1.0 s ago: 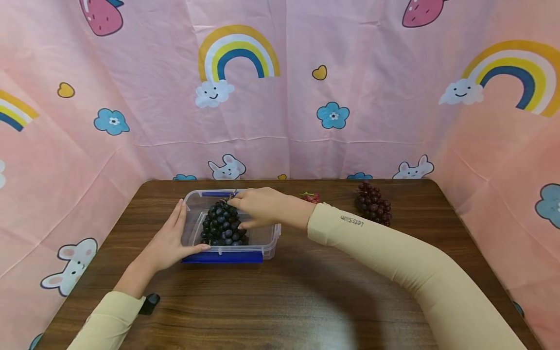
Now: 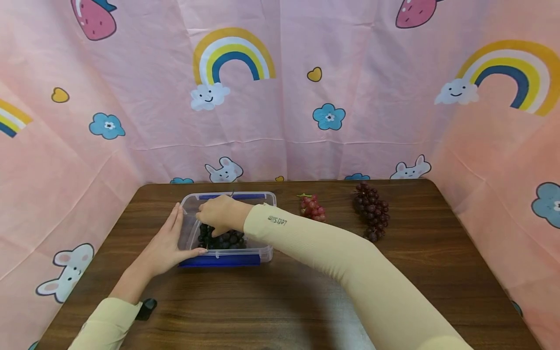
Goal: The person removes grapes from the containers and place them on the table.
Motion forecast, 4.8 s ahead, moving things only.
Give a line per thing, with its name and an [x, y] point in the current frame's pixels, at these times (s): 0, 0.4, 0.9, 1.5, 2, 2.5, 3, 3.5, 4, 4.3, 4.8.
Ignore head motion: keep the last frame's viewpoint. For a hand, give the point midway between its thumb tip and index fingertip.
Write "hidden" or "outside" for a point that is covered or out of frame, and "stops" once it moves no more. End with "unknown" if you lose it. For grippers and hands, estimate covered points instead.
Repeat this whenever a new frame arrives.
black grape bunch: [207, 233] [207, 236] [209, 236] [208, 237] [208, 236] [209, 231] [213, 226] [212, 222] [215, 216] [222, 214] [228, 216]
right hand: [197, 228] [198, 231] [197, 234] [199, 235] [195, 228] [195, 219] [203, 213] [205, 212] [213, 205] [220, 204] [224, 207]

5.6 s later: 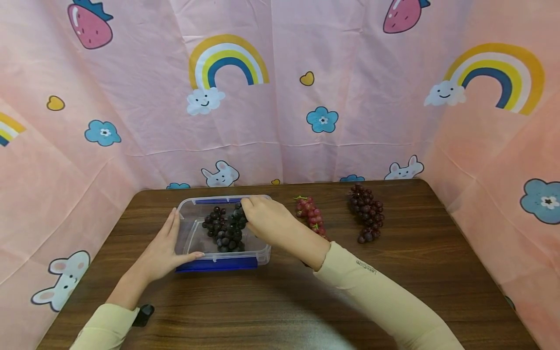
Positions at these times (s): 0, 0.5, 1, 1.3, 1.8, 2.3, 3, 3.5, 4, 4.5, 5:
black grape bunch: [238, 217] [249, 219] [263, 225] [275, 228] [291, 233] [300, 243] [300, 262] [307, 265] [312, 263] [315, 259] [316, 259]
right hand: [237, 215] [249, 217] [263, 221] [274, 226] [290, 232] [298, 243] [300, 264] [305, 267] [309, 261] [316, 262] [319, 268]

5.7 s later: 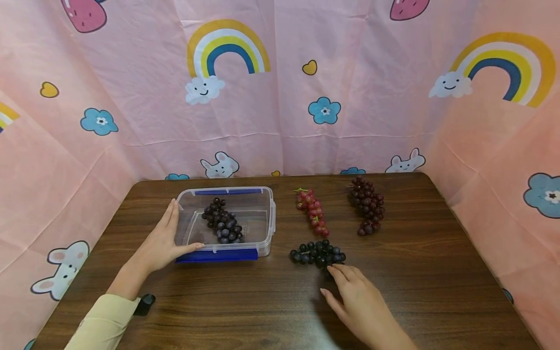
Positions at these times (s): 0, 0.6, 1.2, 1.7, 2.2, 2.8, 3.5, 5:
right hand: [316, 280] [292, 286] [270, 270] [254, 259] [245, 248] [236, 233] [220, 224] [209, 234]

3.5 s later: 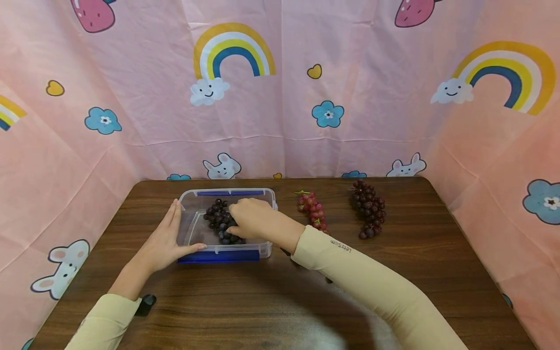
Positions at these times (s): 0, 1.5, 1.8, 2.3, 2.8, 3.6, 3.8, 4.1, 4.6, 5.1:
right hand: [223, 224] [211, 235] unknown

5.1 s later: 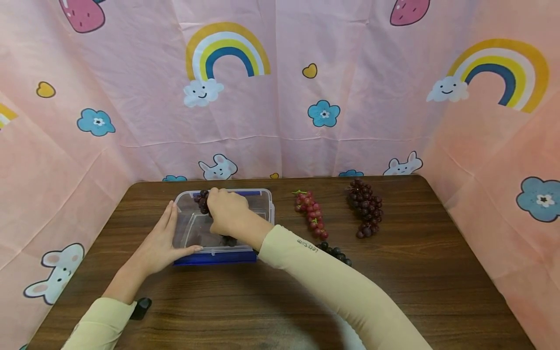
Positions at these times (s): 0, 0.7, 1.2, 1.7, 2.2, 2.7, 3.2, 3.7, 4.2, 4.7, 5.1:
dark purple grape bunch: [214, 213] [213, 218] [219, 229] [235, 244] [255, 263] [275, 277] [298, 280] [326, 272] [355, 264] [378, 259] [382, 258]
right hand: [206, 214] [211, 229] [222, 242] [241, 255] [261, 271] [276, 281] [296, 286] [322, 279] [348, 267] [366, 261] [370, 260]

